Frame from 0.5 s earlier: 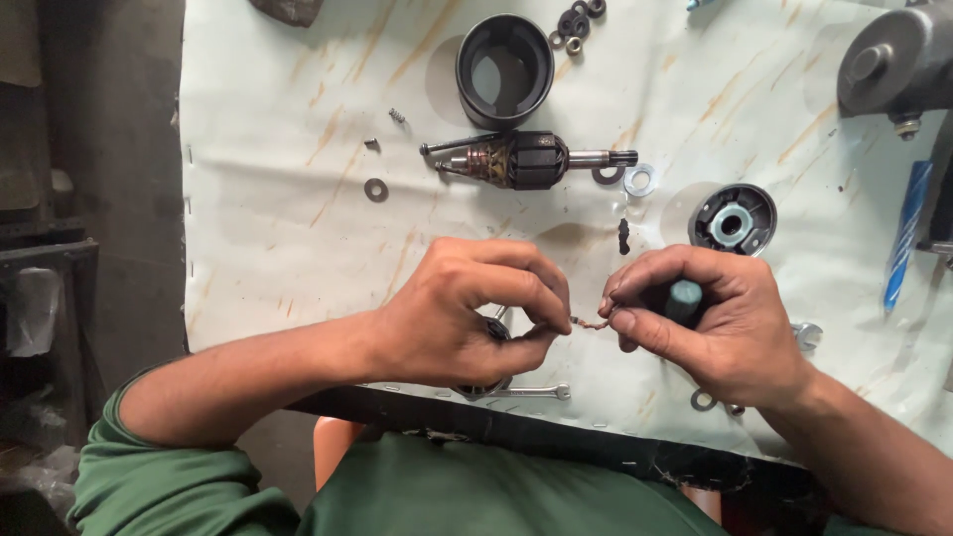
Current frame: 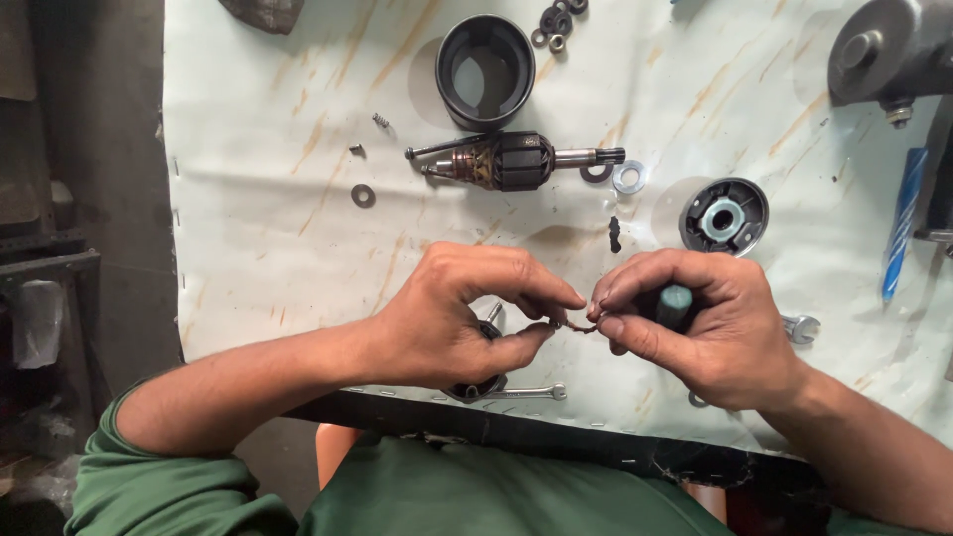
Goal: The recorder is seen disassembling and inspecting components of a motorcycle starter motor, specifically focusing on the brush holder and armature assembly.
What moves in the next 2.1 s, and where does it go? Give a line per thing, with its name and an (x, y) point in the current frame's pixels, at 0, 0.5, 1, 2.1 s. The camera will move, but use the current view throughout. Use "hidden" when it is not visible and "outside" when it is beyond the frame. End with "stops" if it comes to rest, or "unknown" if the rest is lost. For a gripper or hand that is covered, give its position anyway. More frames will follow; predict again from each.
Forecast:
carbon brush with braided copper wire: (578, 328) (577, 326) (572, 332) (573, 301)
green-handled screwdriver: (675, 304) (673, 303) (672, 310) (687, 321)

